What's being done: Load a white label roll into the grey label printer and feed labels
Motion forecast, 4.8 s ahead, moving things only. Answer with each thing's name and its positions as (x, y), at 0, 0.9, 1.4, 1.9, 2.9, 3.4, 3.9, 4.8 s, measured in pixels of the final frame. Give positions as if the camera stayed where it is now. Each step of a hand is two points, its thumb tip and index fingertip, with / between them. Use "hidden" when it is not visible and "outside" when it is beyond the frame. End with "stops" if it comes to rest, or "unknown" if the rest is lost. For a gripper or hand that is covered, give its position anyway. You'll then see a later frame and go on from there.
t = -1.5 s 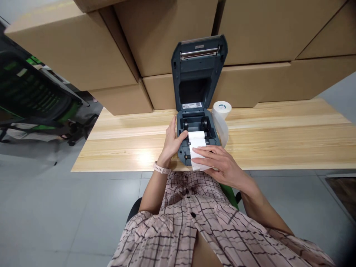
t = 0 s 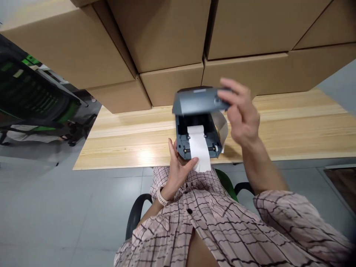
grey label printer with hinged lid: (197, 121) (196, 128) (195, 126) (195, 126) (195, 102) stops
small narrow white label roll: (196, 132) (204, 162) (205, 165) (205, 164) (196, 132) (196, 131) (196, 131) (204, 132)
left hand: (197, 157)/(167, 136) (193, 145)/(175, 127) (204, 160)/(205, 168) (207, 162)/(204, 170) (207, 160)/(206, 167) (206, 160)/(206, 167) (192, 157)/(193, 168) (179, 130)/(176, 108)
right hand: (231, 106)/(215, 91) (218, 151)/(204, 140) (218, 149)/(203, 140) (198, 152)/(198, 138) outside/(205, 24) (222, 17)/(216, 8) (192, 128)/(187, 129) (208, 135)/(195, 121)

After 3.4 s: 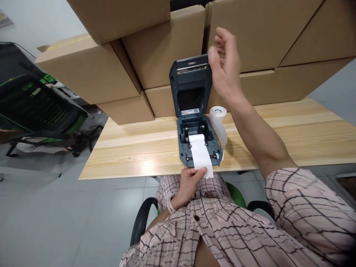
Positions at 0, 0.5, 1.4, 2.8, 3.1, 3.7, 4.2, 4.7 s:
small narrow white label roll: (197, 140) (197, 141) (204, 141) (237, 133) stops
large wide white label roll: (217, 117) (217, 117) (217, 117) (217, 115) (209, 120) (191, 133) (192, 131) (193, 131)
left hand: (208, 169)/(208, 176) (194, 165)/(196, 177) (181, 139)/(178, 119) (183, 137)/(177, 122) (183, 137)/(176, 123) (183, 138)/(179, 123) stops
right hand: (213, 50)/(208, 43) (193, 138)/(188, 139) (208, 144)/(195, 131) (218, 120)/(213, 109) unknown

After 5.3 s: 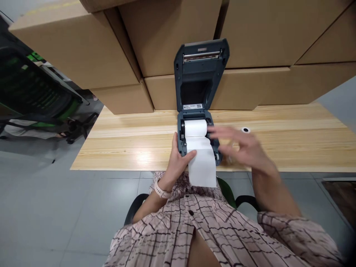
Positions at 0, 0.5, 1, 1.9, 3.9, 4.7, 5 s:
grey label printer with hinged lid: (196, 109) (197, 111) (199, 135) (199, 135) (198, 112) (196, 108) (196, 108)
large wide white label roll: (196, 128) (196, 130) (202, 175) (203, 178) (203, 178) (196, 129) (195, 129)
left hand: (195, 147)/(176, 129) (196, 160)/(175, 139) (195, 167)/(171, 142) (191, 154)/(178, 136) (182, 121)/(176, 110) (182, 135)/(180, 122) (181, 136)/(182, 125)

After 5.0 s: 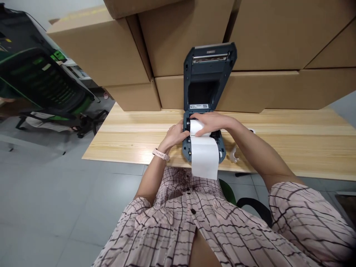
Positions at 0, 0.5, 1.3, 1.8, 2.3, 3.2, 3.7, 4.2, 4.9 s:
small narrow white label roll: (251, 132) (251, 132) (251, 132) (247, 133) (214, 134) (199, 138) (200, 136) stops
large wide white label roll: (200, 127) (243, 114) (227, 116) stops
right hand: (194, 137)/(190, 119) (248, 126)/(236, 87) (224, 120)/(223, 101) (242, 140)/(238, 130) (214, 138)/(202, 129) (198, 147)/(188, 135) (199, 153)/(194, 145) (201, 154)/(195, 148) (241, 101)/(236, 88)

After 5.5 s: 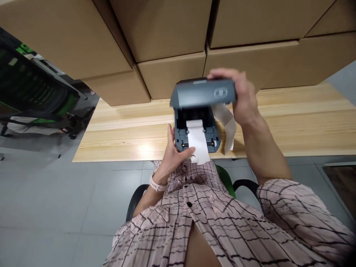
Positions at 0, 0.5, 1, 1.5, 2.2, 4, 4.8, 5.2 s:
grey label printer with hinged lid: (197, 111) (196, 121) (195, 121) (196, 122) (198, 119) (194, 96) stops
small narrow white label roll: (195, 125) (201, 158) (201, 158) (202, 159) (198, 148) (258, 119) (250, 117) (250, 117)
large wide white label roll: (221, 111) (221, 111) (221, 111) (221, 111) (221, 111) (221, 111) (221, 111) (208, 114)
left hand: (196, 147)/(169, 122) (190, 136)/(169, 118) (180, 152)/(179, 150) (205, 158)/(204, 166) (164, 130)/(168, 118) (180, 122)/(173, 105) (181, 122)/(169, 105) (181, 123)/(169, 107)
right hand: (214, 91)/(204, 74) (213, 135)/(201, 126) (215, 133)/(201, 127) (210, 134)/(199, 128) (228, 144)/(222, 112) (258, 121)/(264, 101) (227, 108)/(222, 87) unknown

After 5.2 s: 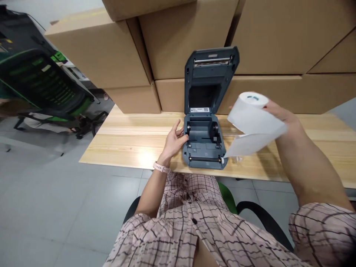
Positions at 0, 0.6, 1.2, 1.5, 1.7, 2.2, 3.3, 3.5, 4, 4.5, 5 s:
grey label printer with hinged lid: (203, 112) (203, 112) (202, 112) (203, 113) (203, 113) (204, 113) (208, 117) (208, 136) stops
large wide white label roll: (220, 124) (199, 132) (198, 134) (200, 137) (199, 139) (203, 141) (209, 137) (212, 176) (212, 176) (209, 181) (209, 178)
left hand: (189, 135)/(179, 119) (188, 135)/(180, 119) (188, 134)/(182, 119) (188, 133)/(183, 119) (189, 133)/(183, 119) (189, 133)/(184, 121) (198, 163)/(179, 140) (189, 159)/(173, 137) (197, 147)/(181, 131) (194, 174)/(190, 180) (197, 172)/(194, 181)

